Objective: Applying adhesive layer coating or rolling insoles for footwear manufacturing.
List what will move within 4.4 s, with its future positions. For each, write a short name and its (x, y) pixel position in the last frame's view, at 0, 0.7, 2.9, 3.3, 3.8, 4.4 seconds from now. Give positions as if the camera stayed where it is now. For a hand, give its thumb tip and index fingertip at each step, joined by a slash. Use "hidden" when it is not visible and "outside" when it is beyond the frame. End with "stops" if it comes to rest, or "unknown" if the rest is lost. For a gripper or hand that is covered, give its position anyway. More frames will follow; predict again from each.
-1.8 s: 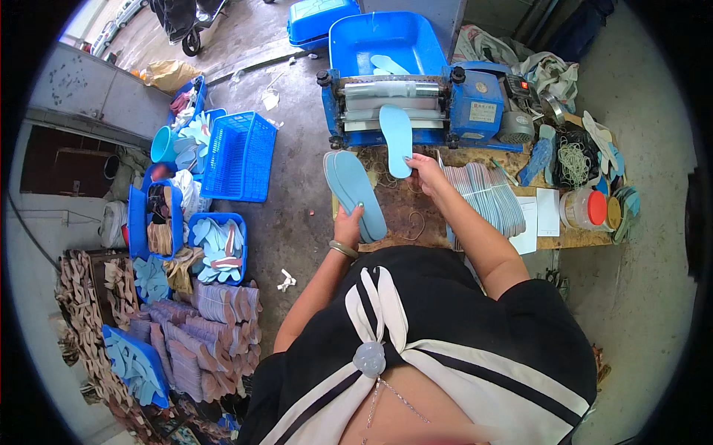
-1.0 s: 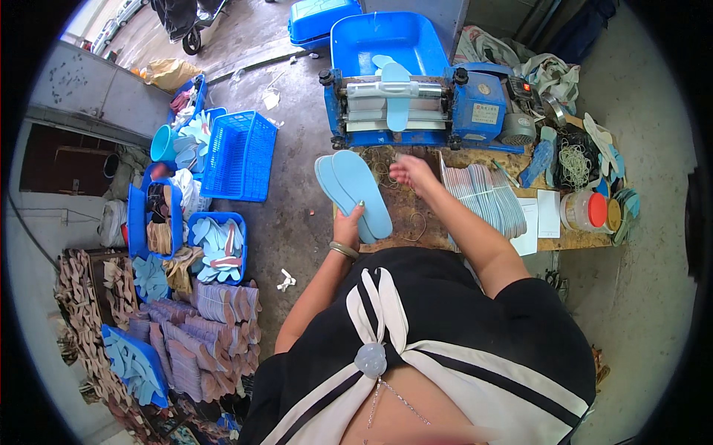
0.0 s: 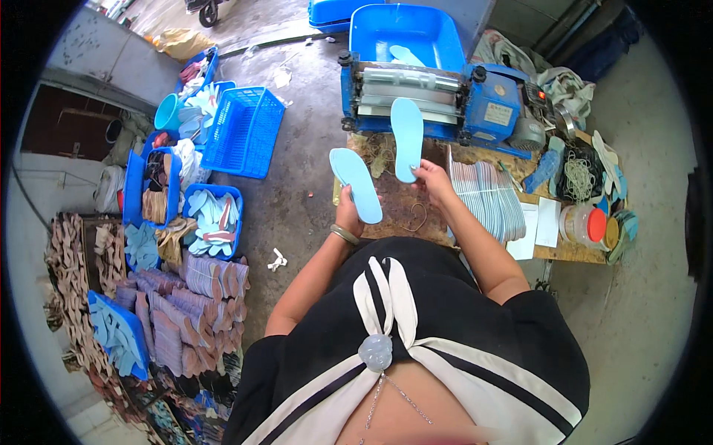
light blue insole: (408, 138) (412, 107) hidden hidden hidden hidden
light blue insole: hidden hidden (416, 99) (419, 73) hidden hidden
light blue insole: hidden hidden (352, 202) (377, 185) (412, 147) (418, 131)
left hand: (351, 186)/(369, 184) (362, 193)/(359, 181) (349, 207)/(357, 207) (367, 190)/(379, 188) (382, 213)/(388, 207) (353, 286)/(351, 282)
right hand: (414, 170)/(408, 165) (413, 129)/(411, 128) (416, 124)/(415, 119) (396, 206)/(389, 201) (411, 180)/(405, 176) (414, 154)/(407, 151)

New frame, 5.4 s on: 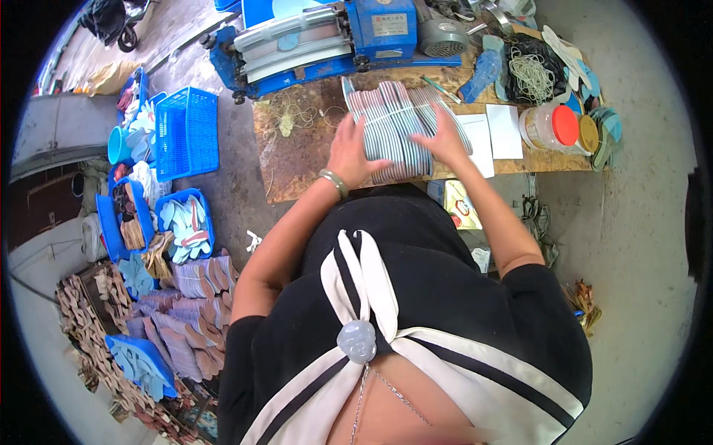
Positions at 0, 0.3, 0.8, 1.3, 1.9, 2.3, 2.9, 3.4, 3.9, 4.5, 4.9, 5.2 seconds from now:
tied bundle of insoles: (373, 128) (376, 121) (355, 128) (290, 151) (319, 132) (315, 132) (313, 142) (305, 146) (264, 138) stops
thick stack of light blue insoles: hidden hidden (389, 127) (331, 161) (366, 160) (343, 180) (350, 172) (331, 180) (284, 133) (245, 133) (253, 130) (254, 117)
light blue insole with red mark: hidden hidden hidden hidden hidden hidden hidden hidden (291, 130) (265, 119) (271, 120) (278, 106)
left hand: (387, 161)/(362, 117) (409, 180)/(395, 127) (369, 178)/(341, 136) (310, 197)/(294, 164) (313, 166)/(323, 144) (314, 173)/(318, 143) (336, 158)/(344, 148) (326, 142)/(331, 130) (284, 144)/(301, 130) (253, 142)/(267, 130) (260, 137)/(273, 125) (262, 124)/(274, 114)
right hand: (413, 134)/(435, 103) (403, 143)/(426, 121) (401, 152)/(407, 119) (342, 170)/(336, 144) (414, 161)/(382, 152) (379, 178)/(362, 180) (387, 160)/(365, 165) (368, 158)/(344, 168) (306, 136)/(318, 108) (295, 137)/(294, 135) (298, 139)/(298, 136) (307, 120)/(303, 115)

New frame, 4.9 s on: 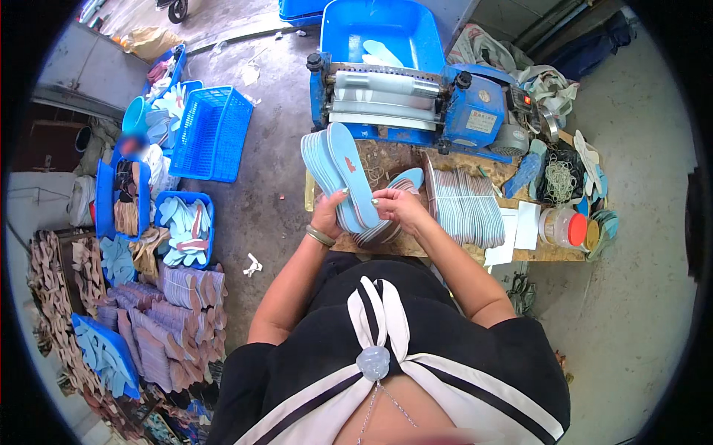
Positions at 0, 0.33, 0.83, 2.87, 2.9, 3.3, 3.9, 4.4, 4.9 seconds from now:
thick stack of light blue insoles: (334, 178) (339, 165) (327, 186) (341, 199) (340, 199) (335, 200) (336, 203) stops
light blue insole with red mark: (353, 174) (365, 163) (383, 114) hidden hidden hidden hidden hidden hidden
light blue insole: hidden hidden hidden hidden hidden (376, 167) (387, 142) (387, 132) (389, 101)
left hand: (343, 190)/(353, 179) (349, 178)/(357, 168) (333, 198)/(340, 192) (347, 215)/(350, 201) (345, 215)/(350, 202) (342, 208)/(352, 200) (345, 219)/(349, 207) stops
right hand: (375, 201)/(373, 198) (389, 186)/(383, 178) (399, 136)/(395, 132) (381, 193)/(374, 188) (378, 205)/(371, 200) (392, 197)/(384, 190) (396, 169)/(388, 159) (395, 159)/(387, 147) (391, 167)/(384, 159)

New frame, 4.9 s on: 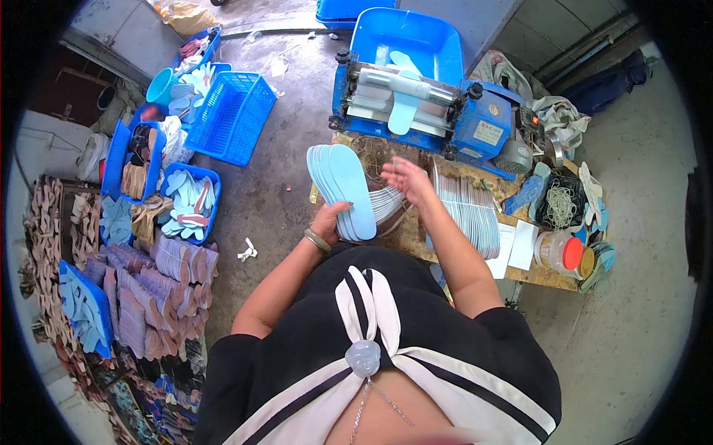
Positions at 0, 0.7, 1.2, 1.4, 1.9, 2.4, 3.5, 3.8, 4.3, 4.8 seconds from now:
light blue insole: hidden (389, 154) (400, 141) (399, 133) (407, 105) (407, 105) hidden hidden hidden hidden
light blue insole: hidden hidden hidden hidden hidden (371, 167) (403, 118) (408, 102) (408, 102) hidden
light blue insole: hidden hidden hidden hidden hidden hidden hidden hidden (378, 158) (401, 134)
left hand: (349, 205)/(352, 194) (341, 196)/(352, 192) (347, 207)/(346, 195) (349, 208)/(348, 196) (344, 206)/(345, 195) (341, 192)/(351, 191) (343, 204)/(339, 194) (343, 204)/(341, 194) (331, 193)/(343, 194) (333, 199)/(337, 192)
right hand: (398, 165)/(393, 158) (395, 192)/(389, 186) (402, 170)/(396, 163) (402, 160)/(396, 153) (397, 168)/(391, 166) (386, 200)/(382, 194) (408, 146)/(405, 140) (394, 177)/(389, 174) (390, 200)/(385, 193) (404, 167)/(399, 160)

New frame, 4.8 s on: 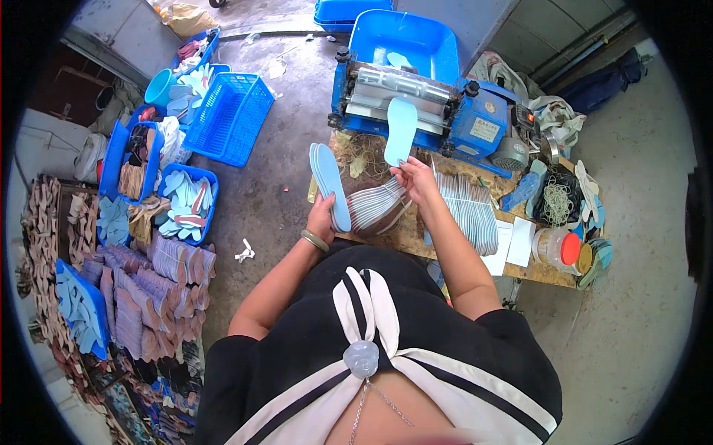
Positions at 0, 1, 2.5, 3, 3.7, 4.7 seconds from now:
light blue insole: (400, 130) (406, 88) hidden hidden hidden hidden
light blue insole: hidden hidden (403, 108) (409, 75) hidden hidden
light blue insole: hidden hidden hidden (346, 175) (399, 130) (408, 82)
light blue insole: hidden hidden hidden hidden (328, 184) (352, 179)
left hand: (332, 195)/(336, 188) (338, 195)/(335, 185) (338, 196)/(334, 185) (339, 192)/(336, 183) (331, 194)/(336, 189) (348, 190)/(354, 184)
right hand: (403, 163)/(397, 157) (372, 206)/(365, 202) (407, 150)/(406, 143) (362, 214)/(355, 211) (402, 160)/(395, 157) (367, 220)/(359, 215)

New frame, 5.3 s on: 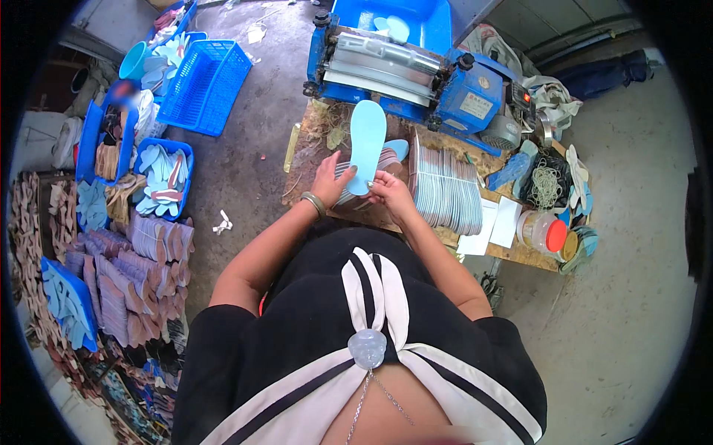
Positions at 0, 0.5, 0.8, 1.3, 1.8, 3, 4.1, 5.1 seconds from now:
light blue insole: (365, 146) (383, 147) (371, 144) (362, 151) (340, 164) (348, 168) (345, 143) (377, 117)
left hand: (348, 168)/(338, 153) (352, 178)/(351, 168) (360, 185)/(361, 175) (351, 195)/(352, 185) (332, 207)/(334, 196) (340, 209)/(341, 200) (331, 186)/(335, 177) (350, 164)/(350, 154)
right hand: (370, 183)/(367, 175) (388, 185)/(383, 176) (381, 181)/(376, 172) (408, 136)/(407, 127) (453, 58)/(465, 49) (457, 58)/(467, 50) (475, 65)/(475, 64) (373, 158)/(369, 154)

